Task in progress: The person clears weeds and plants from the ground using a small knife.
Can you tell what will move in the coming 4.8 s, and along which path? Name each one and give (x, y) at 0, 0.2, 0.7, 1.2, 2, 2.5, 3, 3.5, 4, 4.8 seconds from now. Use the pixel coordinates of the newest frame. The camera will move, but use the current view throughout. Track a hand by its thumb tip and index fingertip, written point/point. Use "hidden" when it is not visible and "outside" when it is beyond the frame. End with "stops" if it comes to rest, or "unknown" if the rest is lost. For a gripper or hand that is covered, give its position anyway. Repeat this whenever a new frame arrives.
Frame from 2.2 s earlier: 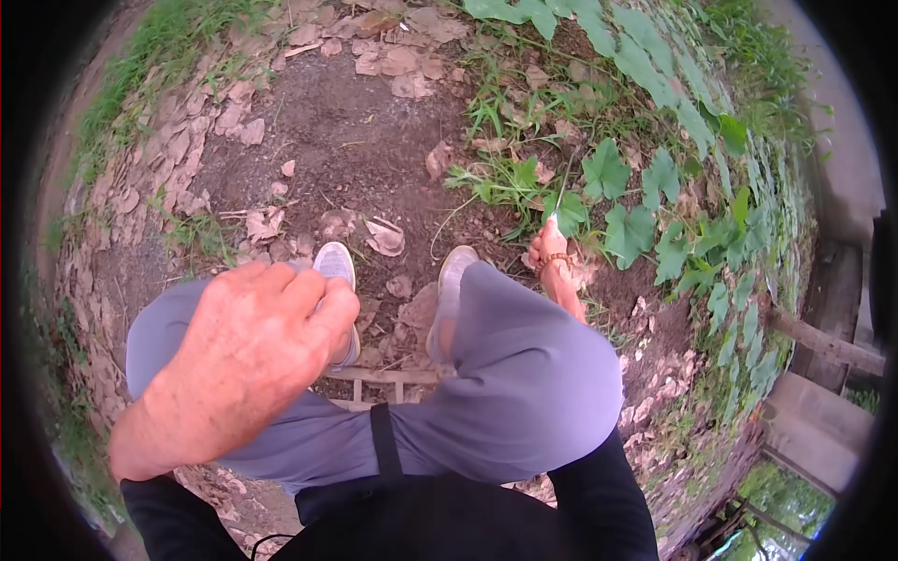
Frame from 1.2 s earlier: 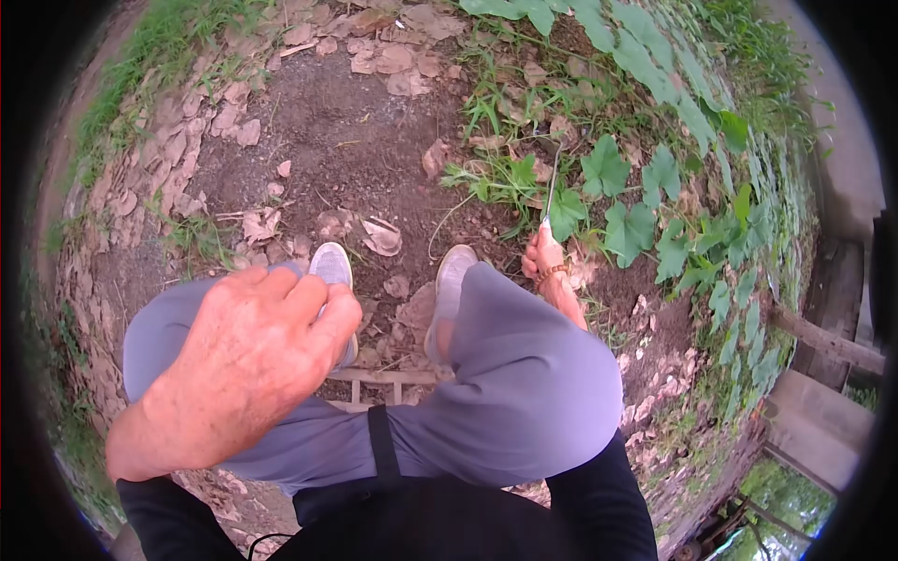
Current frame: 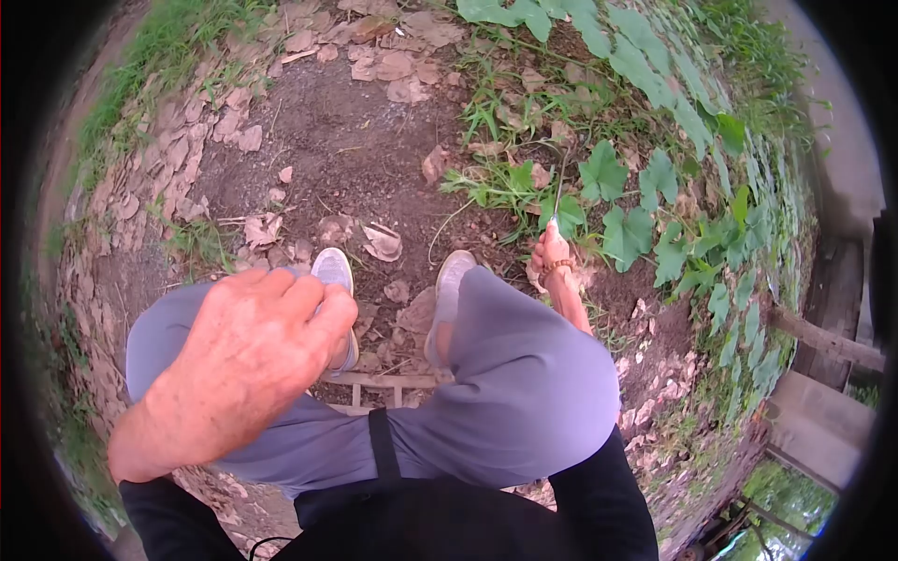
small metal weeding knife with white handle: (557, 199) (540, 216) (547, 208) (549, 209) (550, 211) (571, 160) (563, 171) (549, 206) (572, 177) (606, 195)
right hand: (554, 221)/(543, 241) (533, 245)/(524, 266) (541, 228)/(530, 249) (544, 232)/(532, 252) (541, 234)/(532, 249) (561, 177)/(553, 190) (553, 190)/(555, 203) (539, 230)/(540, 242) (561, 194)/(554, 207) (596, 204)/(582, 209)

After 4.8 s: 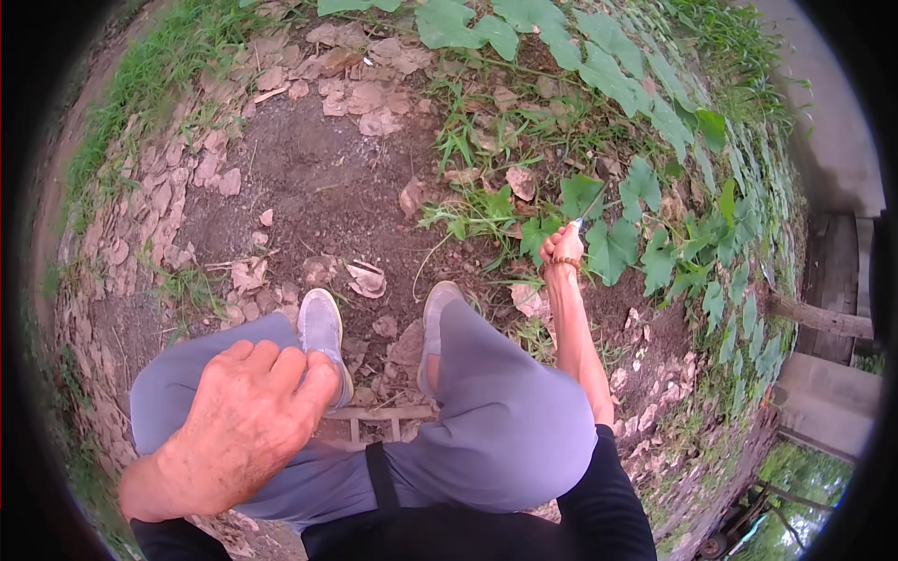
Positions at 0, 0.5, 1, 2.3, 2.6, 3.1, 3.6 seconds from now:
small metal weeding knife with white handle: (586, 212) (554, 201) (575, 200) (569, 172) (554, 189) (576, 175) (565, 199)
left hand: (303, 403)/(313, 375) (311, 401)/(316, 378) (314, 400)/(317, 380) (327, 382)/(331, 353) (320, 393)/(334, 359) (323, 387)/(326, 355) (320, 393)/(335, 363)
right hand: (576, 222)/(563, 228) (544, 214)/(537, 228) (565, 205)/(554, 216) (556, 176)/(544, 190) (543, 199)/(539, 215) (559, 188)/(552, 204) (549, 212)/(549, 226)

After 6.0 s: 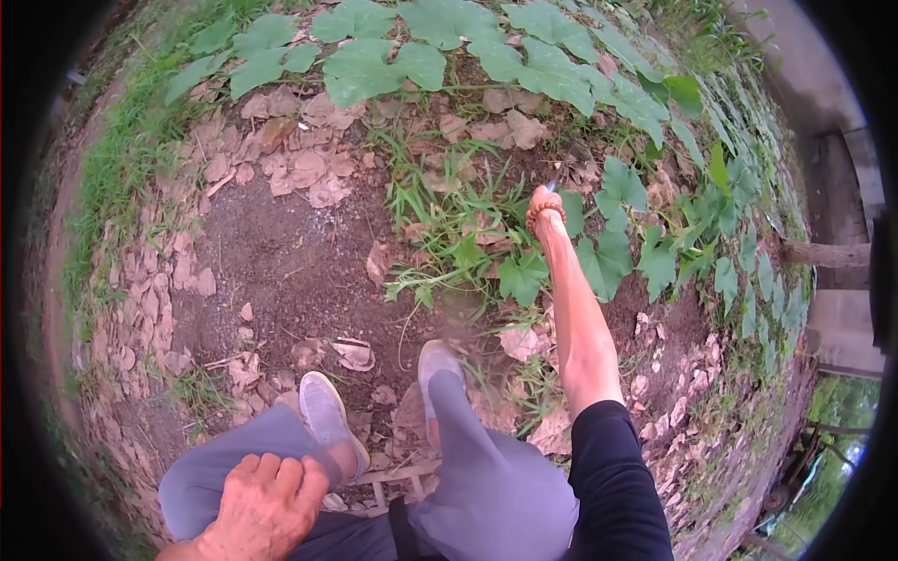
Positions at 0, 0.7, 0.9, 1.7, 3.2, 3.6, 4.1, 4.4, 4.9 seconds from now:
small metal weeding knife with white handle: (554, 180) (563, 188) (555, 175) (571, 169) (555, 188) (559, 198) (559, 175) (553, 208) (550, 192)
right hand: (548, 201)/(539, 206) (544, 198)/(541, 214) (536, 181)/(534, 195) (558, 170)/(550, 184) (542, 203)/(541, 217) (550, 215)/(547, 230) (549, 196)/(545, 212) (545, 228)/(548, 240) (540, 209)/(537, 228)

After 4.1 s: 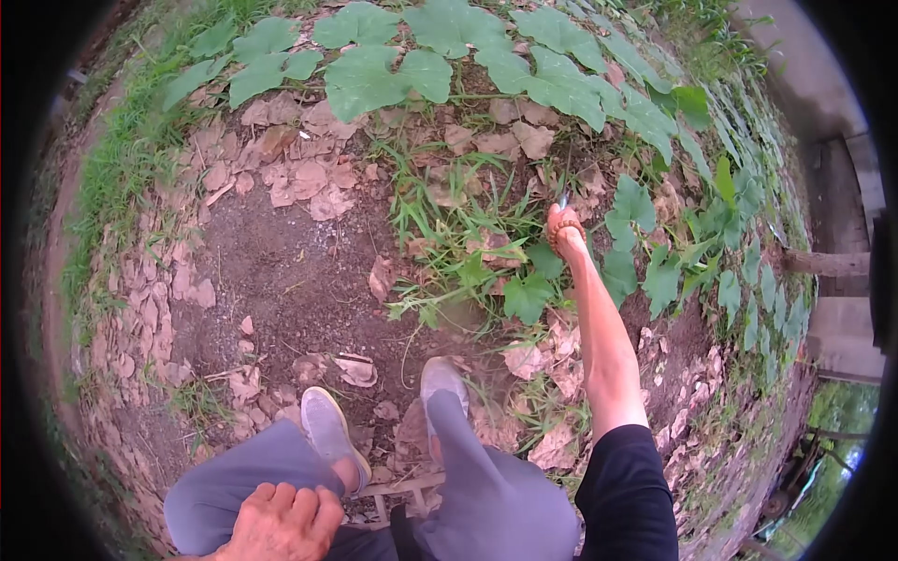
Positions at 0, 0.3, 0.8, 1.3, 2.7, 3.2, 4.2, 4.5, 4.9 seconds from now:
small metal weeding knife with white handle: (565, 188) (560, 223) (557, 207) (554, 240) (512, 227) (429, 237) (482, 266) (497, 278) (511, 287)
left hand: (318, 523)/(324, 504) (320, 533)/(326, 514) (328, 529)/(328, 511) (323, 539)/(320, 523) (312, 547)/(315, 531) (303, 547)/(305, 529) outside/(317, 546) stops
right hand: (555, 209)/(551, 225) (551, 243)/(554, 255) (546, 225)/(543, 244) (551, 265)/(551, 278) (510, 263)/(506, 276) (439, 269)/(434, 280) (506, 303)/(503, 317) (519, 321)/(513, 336) (533, 328)/(526, 341)

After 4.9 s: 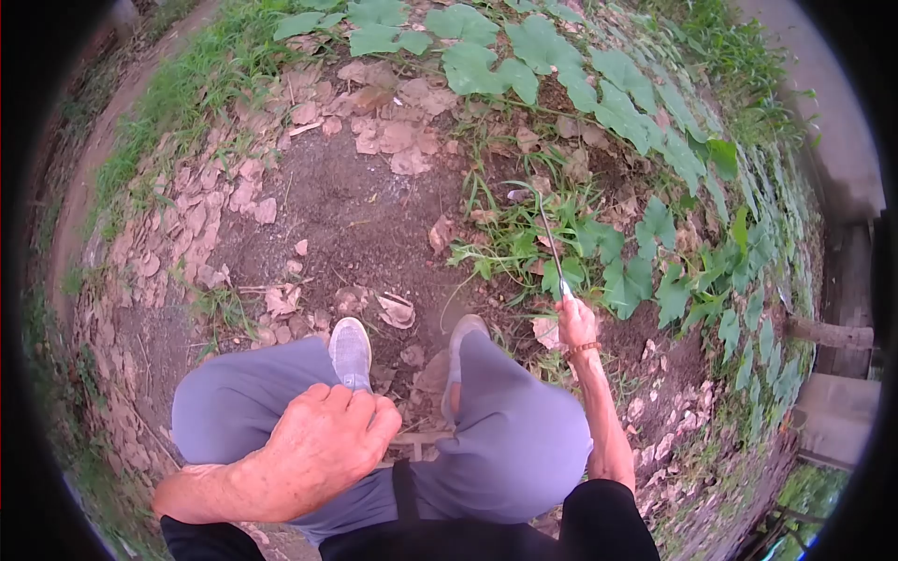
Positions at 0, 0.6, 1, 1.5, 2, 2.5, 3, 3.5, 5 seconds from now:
small metal weeding knife with white handle: (556, 258) (601, 247) (621, 238) (533, 220) (528, 260) (516, 241) (561, 278) (505, 244) (532, 239)
left hand: (364, 441)/(377, 411) (367, 447)/(374, 417) (370, 448)/(377, 420) (363, 450)/(385, 420) (362, 444)/(382, 422) (374, 410)/(387, 388) (358, 413)/(371, 388) (357, 413)/(375, 382) (360, 411)/(371, 393)
right hand: (567, 294)/(558, 306) (610, 275)/(594, 281) (623, 263)/(607, 269) (532, 246)/(531, 260) (529, 287)/(530, 296) (518, 270)/(519, 280) (564, 312)/(569, 318) (510, 273)/(518, 280) (538, 268)/(532, 284)

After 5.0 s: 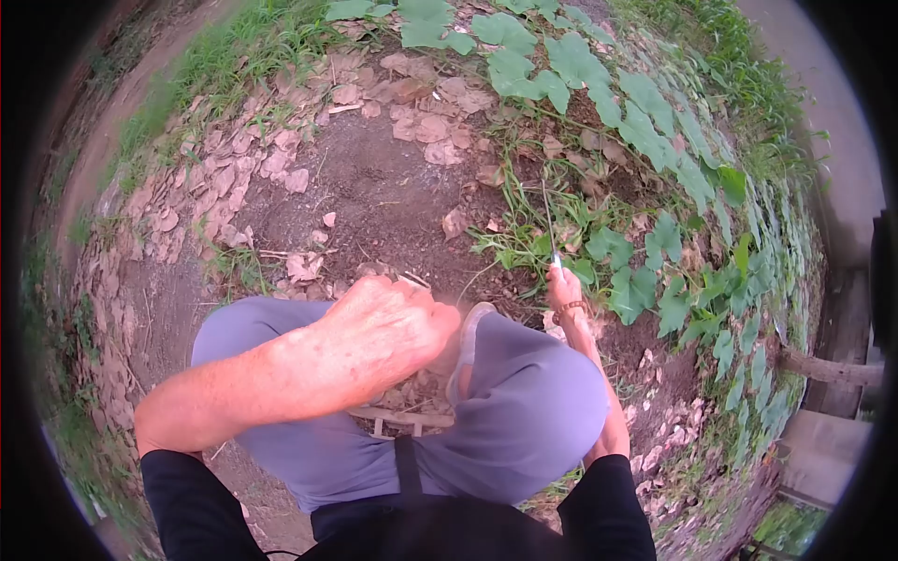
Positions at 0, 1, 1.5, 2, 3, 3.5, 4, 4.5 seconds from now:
small metal weeding knife with white handle: (551, 236) (543, 226) (538, 247) (554, 247) (553, 216) (532, 235) (527, 218) (545, 208)
left hand: (405, 349)/(423, 329) (422, 358)/(441, 338) (412, 368)/(446, 342) (406, 370)/(436, 345) (412, 372)/(427, 354) (413, 377)/(430, 356) (411, 374)/(428, 353) (405, 376)/(423, 354)
right hand: (555, 263)/(548, 277) (541, 249)/(538, 263) (538, 274)/(542, 285) (553, 273)/(557, 283) (548, 242)/(547, 256) (534, 260)/(535, 270) (525, 238)/(529, 251) (539, 231)/(539, 246)

